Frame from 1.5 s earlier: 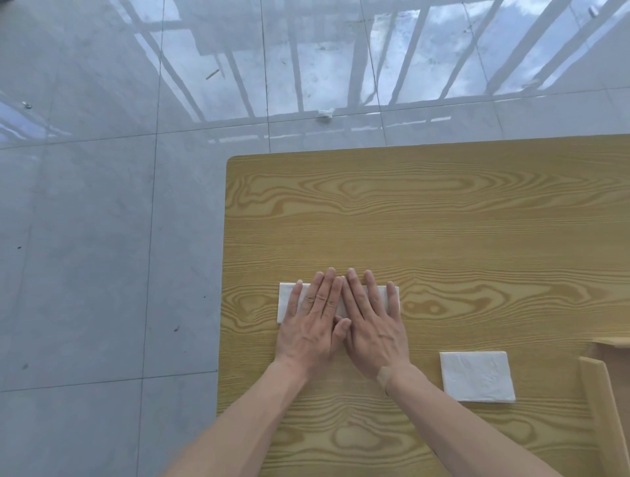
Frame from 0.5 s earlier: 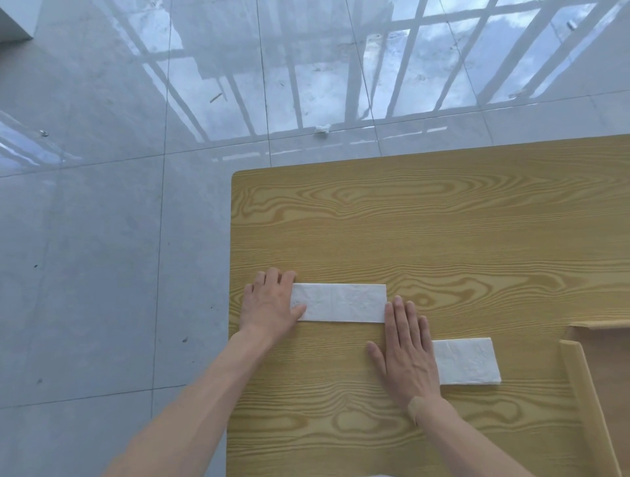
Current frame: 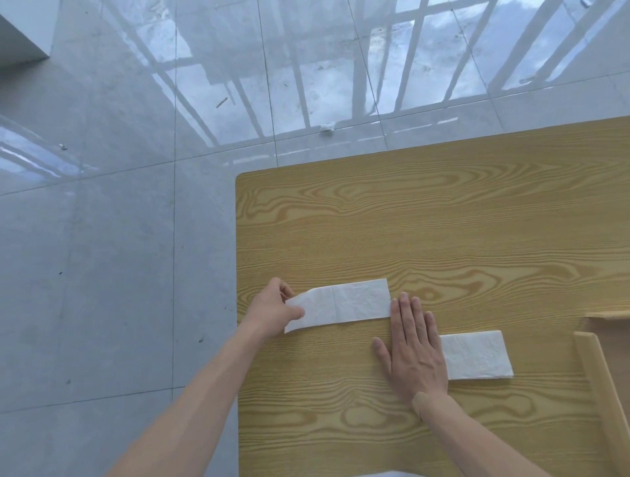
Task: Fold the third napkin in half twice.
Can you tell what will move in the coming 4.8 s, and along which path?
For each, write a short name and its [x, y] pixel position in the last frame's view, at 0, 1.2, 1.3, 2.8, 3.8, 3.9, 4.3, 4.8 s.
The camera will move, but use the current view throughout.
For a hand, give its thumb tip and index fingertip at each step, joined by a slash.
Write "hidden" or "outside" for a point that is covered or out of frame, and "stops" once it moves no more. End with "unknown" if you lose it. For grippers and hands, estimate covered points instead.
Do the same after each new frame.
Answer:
white paper napkin: [337, 304] [366, 296] [370, 299] [365, 304] [492, 374] [488, 374] [482, 361] [476, 358]
left hand: [302, 310]/[292, 295] [389, 294]/[379, 274] [368, 292]/[361, 274] [349, 313]/[352, 306] [460, 368]/[455, 367] [457, 368]/[453, 367] [452, 361]/[452, 356] [445, 356]/[445, 349]
right hand: [379, 337]/[400, 303] [377, 338]/[401, 303] [378, 338]/[402, 302] [374, 316]/[379, 284] [515, 372]/[516, 364] [510, 368]/[512, 363] [505, 355]/[509, 354] [499, 351]/[506, 350]

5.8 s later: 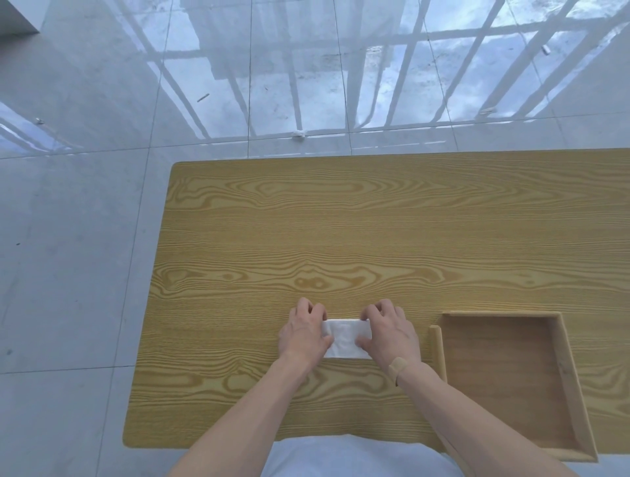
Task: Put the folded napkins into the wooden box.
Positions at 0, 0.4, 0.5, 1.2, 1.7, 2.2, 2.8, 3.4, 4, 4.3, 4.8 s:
white paper napkin: [345, 338] [346, 339] [346, 340] [332, 346] [371, 366] [490, 409] [519, 406] [509, 390] [507, 390] stops
folded white napkin stack: hidden [346, 337] [346, 338] [330, 346] hidden hidden hidden hidden hidden hidden hidden
left hand: [328, 332]/[322, 317] [328, 333]/[328, 317] [328, 333]/[331, 319] [313, 342]/[312, 335] [344, 361]/[346, 353] [465, 403]/[462, 395] [493, 399]/[490, 394] [482, 389]/[482, 389] [479, 383]/[477, 379] [477, 379]/[473, 370] [496, 410]/[480, 352]
right hand: [360, 336]/[364, 319] [362, 333]/[357, 310] [363, 334]/[355, 313] [347, 346]/[352, 343] [392, 367]/[396, 360] [524, 416]/[527, 414] [550, 409]/[548, 401] [536, 386]/[535, 382] [534, 387]/[535, 383] [535, 381]/[531, 371] [529, 417]/[518, 361]

